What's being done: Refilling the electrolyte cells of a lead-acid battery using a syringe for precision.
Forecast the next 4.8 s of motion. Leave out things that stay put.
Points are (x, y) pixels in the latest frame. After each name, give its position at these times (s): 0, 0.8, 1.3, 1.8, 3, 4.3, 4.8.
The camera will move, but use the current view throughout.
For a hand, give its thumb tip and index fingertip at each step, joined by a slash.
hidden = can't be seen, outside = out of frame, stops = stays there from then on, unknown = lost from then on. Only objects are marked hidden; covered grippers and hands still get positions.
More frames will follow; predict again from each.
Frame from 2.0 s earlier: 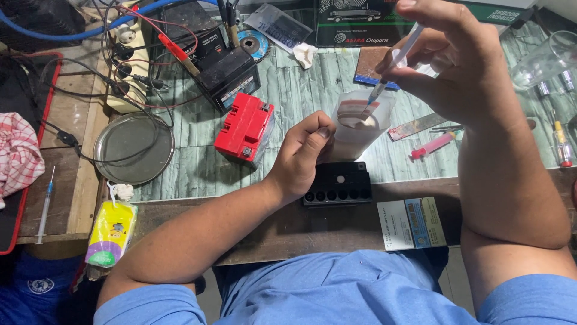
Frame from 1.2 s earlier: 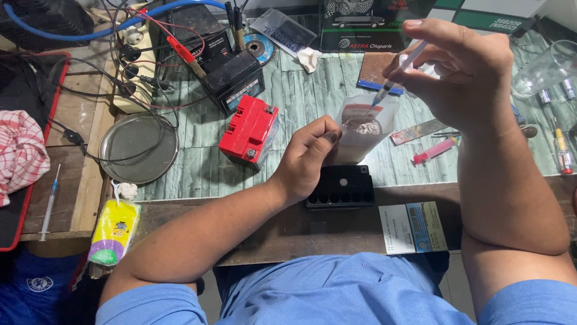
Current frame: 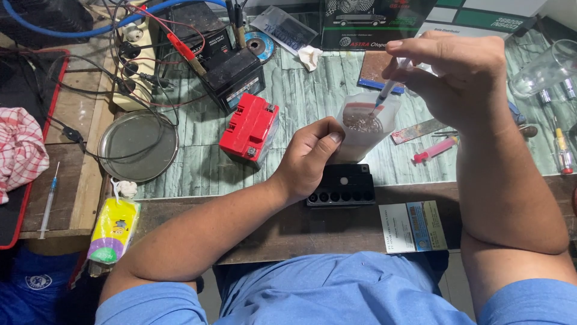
clear syringe with blue needle hub: (391, 83) (395, 83) (418, 79) (412, 97) (377, 183) (369, 186) (361, 187)
left hand: (337, 134)/(341, 148) (339, 135)/(342, 149) (339, 137)/(336, 153) (340, 139)/(337, 154) (347, 145)/(342, 159) (350, 153)/(345, 164) (350, 163)/(349, 169)
right hand: (381, 75)/(390, 51) (389, 72)/(398, 48) (417, 81)/(433, 53) (408, 104)/(418, 73) (404, 189)/(388, 189) (388, 198)/(371, 191) (379, 192)/(363, 194)

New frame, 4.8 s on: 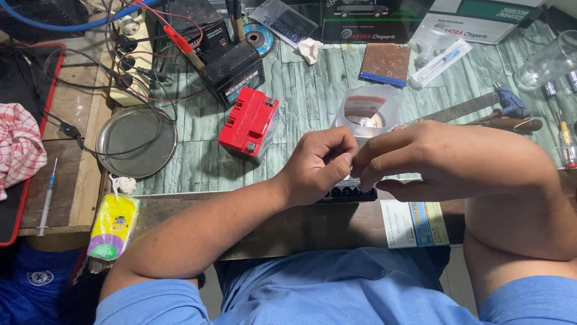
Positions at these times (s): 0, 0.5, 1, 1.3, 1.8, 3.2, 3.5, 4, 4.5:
clear syringe with blue needle hub: (362, 183) (364, 179) (370, 178) (371, 177) (369, 178) (374, 178) stops
left hand: (351, 159)/(349, 165) (360, 187)/(374, 163) (379, 190)/(359, 183) (379, 191)/(364, 184) (377, 193)/(378, 179) (378, 191)/(387, 177) stops
right hand: (380, 189)/(364, 191) (384, 181)/(374, 180) (385, 183)/(373, 173) (388, 188)/(365, 174) (392, 187)/(364, 177) (399, 182)/(371, 172) (403, 179)/(372, 167) (408, 178)/(375, 165) (411, 176)/(371, 160)

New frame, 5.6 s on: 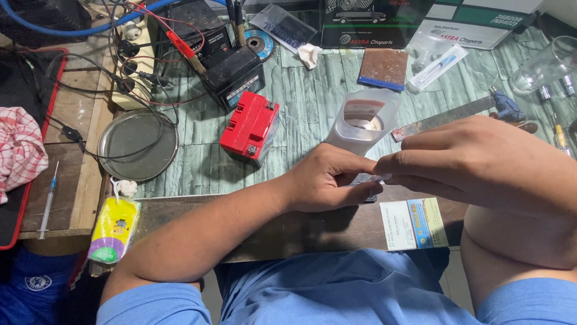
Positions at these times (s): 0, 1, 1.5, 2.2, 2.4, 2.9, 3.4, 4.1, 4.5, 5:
clear syringe with blue needle hub: (377, 179) (371, 182) (396, 175) (443, 59) (422, 58) (405, 61) (405, 64) (399, 71) stops
left hand: (378, 191)/(389, 178) (362, 188)/(357, 182) (352, 157)/(344, 171) (357, 158)/(346, 176) (359, 160)/(342, 177) (363, 164)/(340, 178) (366, 167)/(338, 179) (368, 170)/(341, 180) stops
right hand: (401, 182)/(376, 168) (383, 193)/(363, 179) (400, 184)/(392, 176) (447, 53)/(464, 25) (419, 49)/(436, 20) (391, 62)/(413, 17) (389, 68)/(416, 24) (388, 65)/(412, 36) (387, 64)/(405, 39) (390, 61)/(413, 39)

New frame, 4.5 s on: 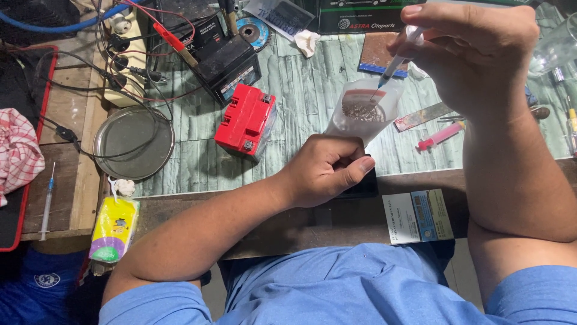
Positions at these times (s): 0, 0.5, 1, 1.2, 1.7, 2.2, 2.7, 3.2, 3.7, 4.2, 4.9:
clear syringe with blue needle hub: (398, 60) (402, 59) (424, 134) (402, 150) (378, 167) (376, 180) (371, 182) (376, 180) (380, 177) stops
left hand: (369, 163)/(343, 175) (369, 162)/(343, 175) (359, 148)/(343, 168) (359, 149)/(346, 168) (359, 152)/(349, 169) (360, 153)/(347, 170) (359, 169)/(358, 173) (371, 183)/(381, 181) (378, 190)/(380, 184) (380, 187)/(379, 182) (379, 189)/(389, 177)
right hand: (388, 47)/(408, 20) (391, 45)/(416, 19) (419, 136)/(423, 102) (403, 163)/(397, 141) (388, 176)/(374, 167) (387, 195)/(370, 183) (390, 196)/(367, 191) (391, 196)/(365, 183) (389, 189)/(372, 177) (385, 182)/(379, 175) (390, 183)/(381, 171)

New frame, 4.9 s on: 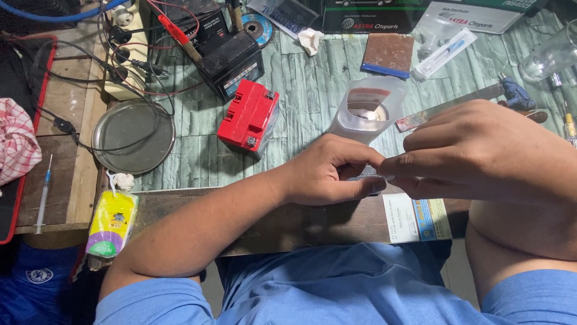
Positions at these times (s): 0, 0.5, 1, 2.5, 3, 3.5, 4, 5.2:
right hand: (393, 182)/(385, 170) (396, 183)/(381, 168) (401, 183)/(380, 166) (396, 177)/(388, 168) (395, 186)/(381, 172) (401, 184)/(392, 167) (407, 180)/(386, 158) (415, 173)/(388, 159)

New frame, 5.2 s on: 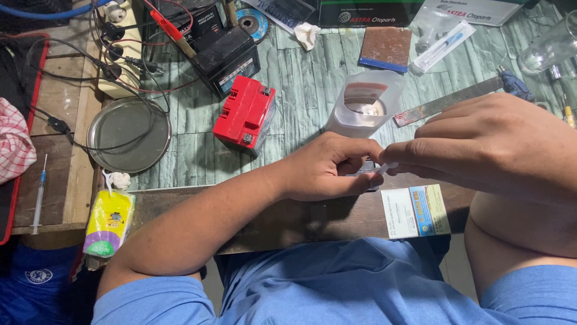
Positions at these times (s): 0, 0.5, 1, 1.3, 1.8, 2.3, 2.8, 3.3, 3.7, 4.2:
clear syringe with blue needle hub: (384, 168) (385, 167) (386, 166) (387, 166) (387, 163) (386, 163) (386, 166) (381, 173) (404, 166) (462, 36)
left hand: (379, 180)/(385, 174) (377, 179)/(384, 174) (377, 178)/(384, 172) (376, 180)/(385, 170) (376, 179)/(386, 169) (379, 177)/(388, 170) (380, 179)/(384, 175) (366, 168)/(382, 156) (353, 144)/(372, 146) (345, 137)/(335, 155)
right hand: (413, 168)/(386, 154) (415, 165)/(388, 153) (417, 166)/(387, 152) (418, 167)/(390, 153) (416, 164)/(391, 152) (406, 165)/(386, 154) (391, 180)/(372, 161) (387, 182)/(380, 170) (412, 168)/(408, 162) (480, 21)/(463, 14)

